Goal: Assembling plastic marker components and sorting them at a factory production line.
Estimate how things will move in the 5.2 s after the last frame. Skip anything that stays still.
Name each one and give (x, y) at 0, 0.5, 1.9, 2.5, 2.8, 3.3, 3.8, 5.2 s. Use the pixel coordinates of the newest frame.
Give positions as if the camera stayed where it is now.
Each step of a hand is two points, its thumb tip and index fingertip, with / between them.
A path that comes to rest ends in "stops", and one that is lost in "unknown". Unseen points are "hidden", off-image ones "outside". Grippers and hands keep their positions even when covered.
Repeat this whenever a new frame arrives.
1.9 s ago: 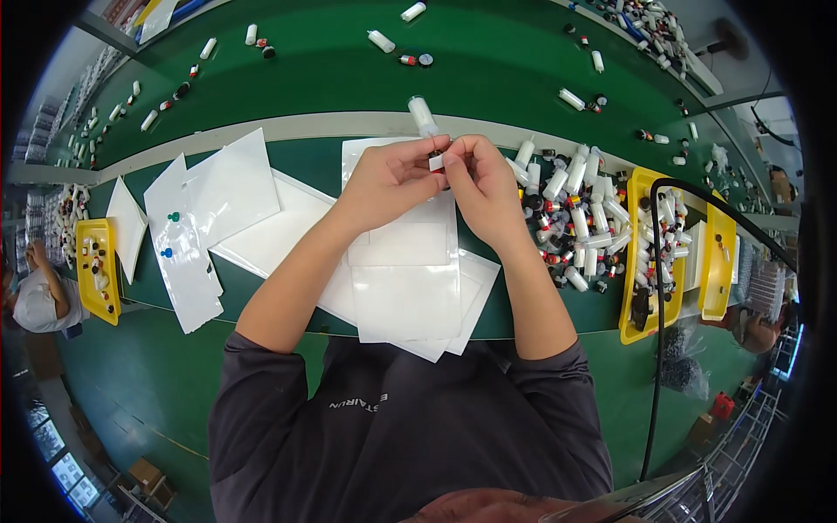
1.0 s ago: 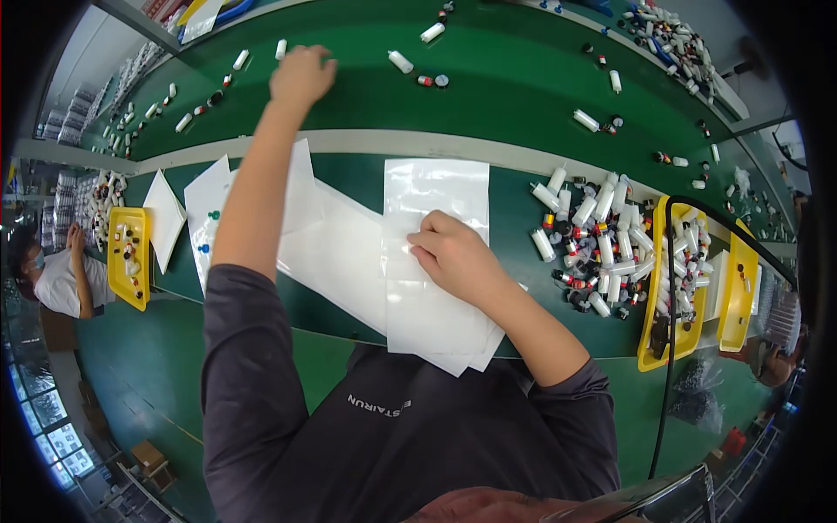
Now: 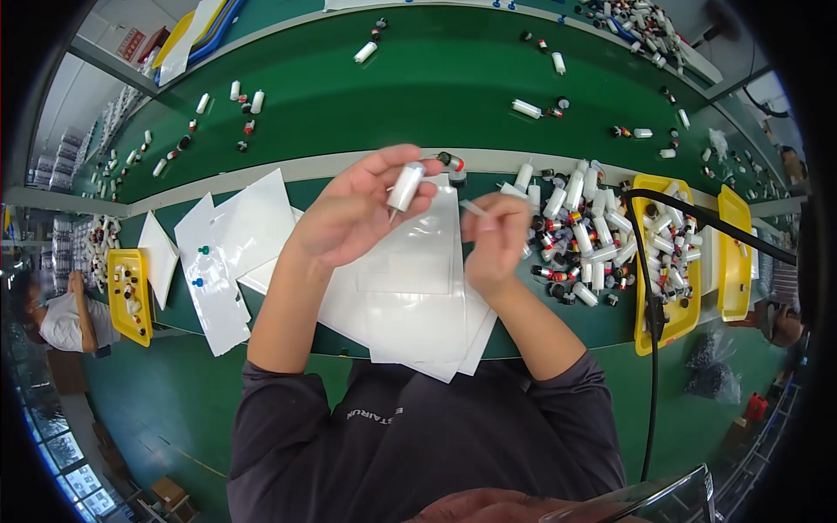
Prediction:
white marker tube assembly with red and black fittings: (407, 184) (376, 152) (343, 159) (369, 167) (364, 166) (349, 148) hidden (227, 130)
white marker tube assembly with red and black fittings: (526, 109) (526, 109) (526, 109) (526, 109) (526, 109) (526, 109) (526, 109) (438, 200)
small white sticker: (473, 208) (444, 162) (436, 201) (439, 205) (439, 199) (415, 166) hidden hidden
left hand: (392, 200)/(419, 149) (375, 145)/(419, 154) (435, 201)/(441, 164) (444, 217)/(451, 181) (444, 209)/(452, 175) (411, 171)/(417, 146) (339, 109)/(334, 89) (437, 180)/(461, 174)
right hand: (464, 220)/(475, 211) (427, 213)/(452, 169) (442, 211)/(447, 204) (445, 199)/(448, 200) (448, 194)/(452, 194) (429, 203)/(428, 179) (398, 268)/(401, 260) (460, 203)/(459, 168)

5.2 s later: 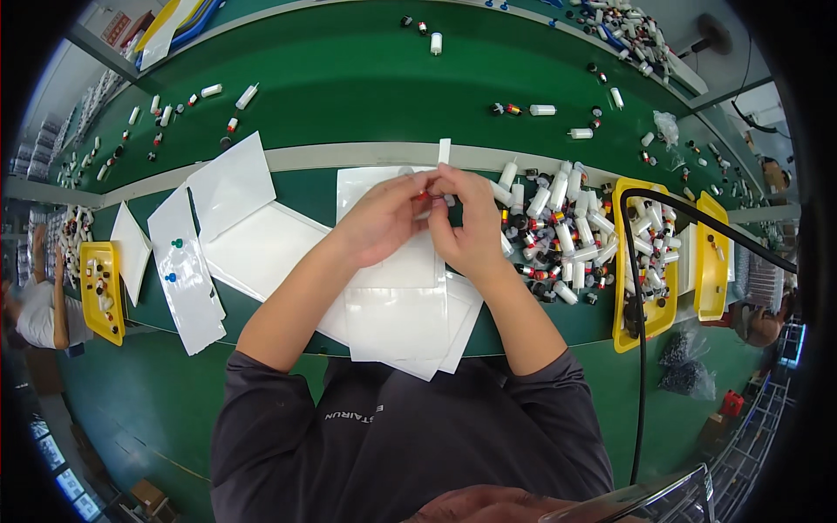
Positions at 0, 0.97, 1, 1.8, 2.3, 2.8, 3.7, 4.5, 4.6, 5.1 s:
white marker tube assembly with red and black fittings: (425, 196) (387, 133) (386, 134) (408, 147) (401, 152) (333, 94) (279, 83) stops
white marker tube assembly with red, yellow and black fittings: (543, 110) (543, 110) (543, 110) (543, 110) (543, 110) (543, 110) (465, 96) (374, 221) (367, 196) (416, 201)
glossy white label sheet: (390, 233) (390, 233) (390, 233) (390, 233) (390, 233) (390, 233) (398, 220) (412, 214) (400, 231) (400, 231)
small white sticker: (445, 150) (440, 166) (438, 168) (429, 192) (428, 186) (367, 111) hidden hidden hidden hidden
left hand: (419, 175)/(443, 170) (418, 179)/(425, 156) (419, 180)/(425, 156) (429, 204)/(438, 169) (426, 197)/(438, 168) (367, 118)/(370, 99) (450, 103)/(447, 89) (371, 191)/(389, 186) (366, 201)/(381, 195) (437, 221)/(449, 164)
right hand: (442, 199)/(444, 164) (434, 195)/(442, 182) (433, 196)/(440, 183) (441, 189)/(444, 177) (439, 184)/(445, 175) (412, 216)/(409, 200) (397, 250)/(399, 242) (393, 222)/(396, 214) (404, 209)/(407, 199) (439, 200)/(455, 142)

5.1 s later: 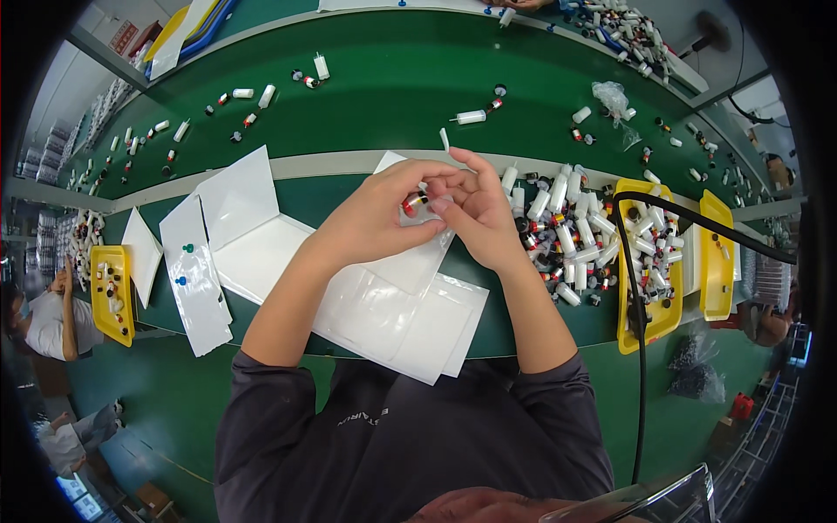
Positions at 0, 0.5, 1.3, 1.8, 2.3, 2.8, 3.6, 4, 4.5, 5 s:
white marker tube assembly with red, yellow and black fittings: (415, 203) (416, 226) (391, 156) (372, 165) (374, 167) (393, 177) (403, 182) (406, 178) (396, 170) (372, 134)
small white sticker: (445, 139) (431, 161) (465, 145) (446, 156) (437, 167) (431, 199) (429, 203) (431, 197) (430, 180) hidden
left hand: (437, 224)/(447, 169) (433, 211)/(446, 209) (420, 184)/(437, 159) (417, 182)/(424, 160) (421, 188)/(427, 161) (429, 209)/(439, 180) (433, 211)/(443, 188) (430, 208)/(440, 182) (421, 183)/(431, 164) (367, 129)/(366, 110)
right hand: (439, 205)/(453, 150) (449, 214)/(438, 176) (451, 188)/(471, 154) (433, 195)/(453, 163) (431, 201)/(447, 175) (442, 194)/(441, 197) (442, 195)/(438, 200) (444, 191)/(441, 194) (438, 196)/(437, 178) (448, 203)/(449, 182)

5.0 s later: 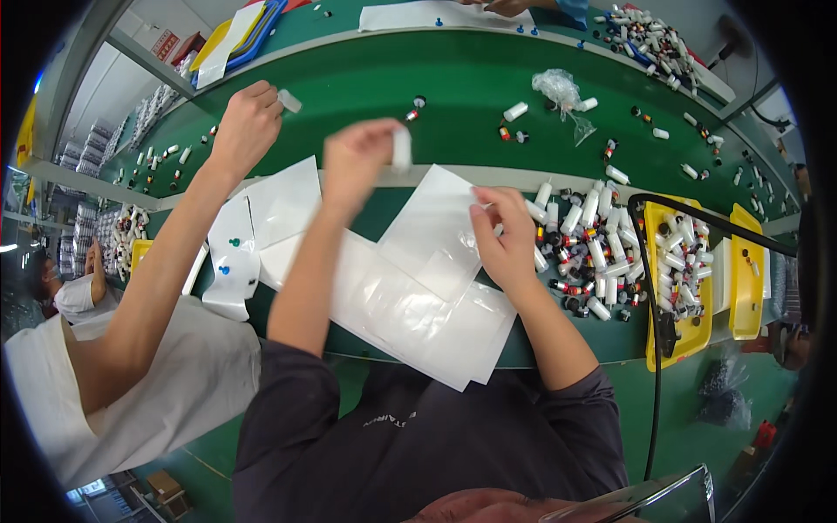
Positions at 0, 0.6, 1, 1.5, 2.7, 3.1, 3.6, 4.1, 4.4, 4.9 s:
white marker tube assembly with red, yellow and black fittings: (400, 148) (308, 113) (308, 113) (308, 113) (308, 113) (308, 113) (308, 113) (308, 113) hidden hidden
white marker tube assembly with red and black fittings: (409, 116) (389, 105) (418, 179) (427, 225) (495, 236) (434, 159) (421, 164) (422, 164) (436, 172) (439, 173)
small white sticker: hidden hidden hidden (441, 239) (548, 164) (479, 178) (473, 191) (476, 190) (468, 213) (464, 217)
left hand: (398, 144)/(396, 127) (407, 105)/(393, 100) (412, 119)/(426, 126) (422, 177)/(435, 180) (486, 248)/(493, 213) (454, 202)/(463, 181) (453, 206)/(458, 183) (459, 215)/(464, 185) (464, 228)/(473, 194) (467, 227)/(475, 194)
right hand: (472, 213)/(473, 193) (440, 259)/(443, 257) (443, 252)/(447, 245) (457, 231)/(460, 225) (510, 194)/(552, 169) (467, 215)/(490, 186) (467, 219)/(480, 202) (486, 210)/(492, 198) (481, 212)/(489, 191) (472, 214)/(486, 197)

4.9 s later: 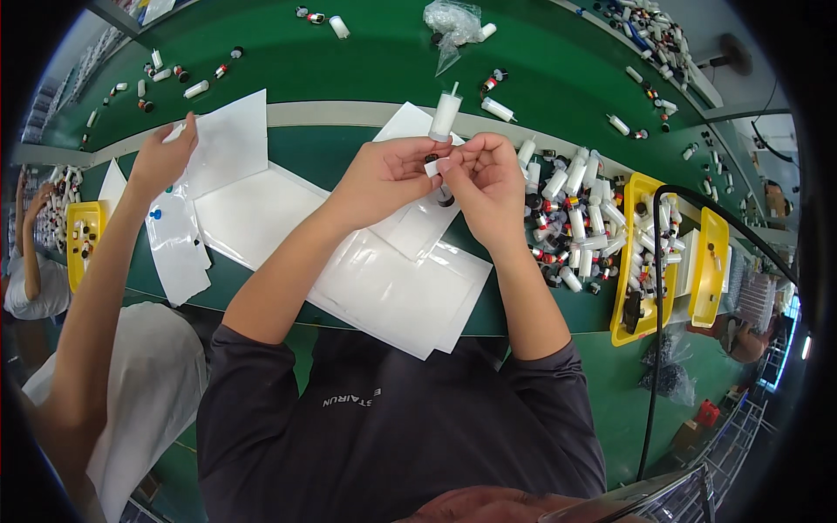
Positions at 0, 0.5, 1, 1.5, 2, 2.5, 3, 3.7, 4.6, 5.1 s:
white marker tube assembly with red and black fittings: (445, 118) (445, 108) (343, 43) stops
white marker tube assembly with red and black fittings: (496, 109) (496, 109) (496, 109) (496, 109) (496, 109) (496, 109) (496, 109) (496, 109) (483, 153) (497, 144)
left hand: (437, 179)/(449, 141) (428, 162)/(443, 133) (319, 70)/(312, 49) (429, 241)/(436, 173) (431, 237)/(441, 169) (437, 238)/(443, 168) (437, 238)/(444, 169) (439, 238)/(441, 168) (414, 85)/(448, 83) (462, 186)/(487, 183)
right hand: (445, 164)/(464, 147) (440, 170)/(445, 150) (418, 222)/(414, 205) (434, 213)/(440, 208) (441, 215)/(445, 212) (447, 215)/(453, 212) (441, 213)/(445, 207) (453, 207)/(459, 202) (440, 170)/(462, 148) (501, 151)/(518, 125)

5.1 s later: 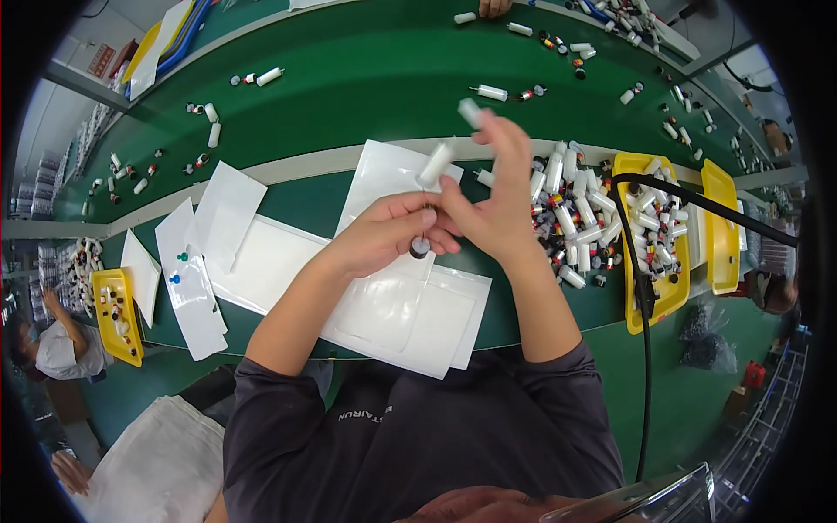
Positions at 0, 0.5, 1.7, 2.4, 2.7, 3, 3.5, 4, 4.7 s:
white marker tube assembly with red and black fittings: (434, 167) (345, 151) (350, 143) (370, 141) (362, 141) (373, 146) (374, 152) (368, 142) (244, 105)
small white sticker: (471, 112) (426, 164) (418, 169) (416, 167) (407, 178) (410, 184) (418, 180) (408, 173) hidden
left hand: (429, 216)/(457, 207) (403, 187)/(412, 148) (400, 195)/(406, 163) (398, 190)/(403, 161) (399, 190)/(405, 161) (407, 198)/(414, 165) (410, 196)/(418, 162) (401, 180)/(408, 153) (315, 113)/(293, 106)
right hand: (457, 172)/(464, 141) (413, 200)/(418, 185) (408, 200)/(430, 162) (417, 202)/(421, 159) (417, 204)/(418, 169) (420, 188)/(436, 161) (418, 186)/(430, 172) (415, 188)/(411, 174) (423, 248)/(425, 238)

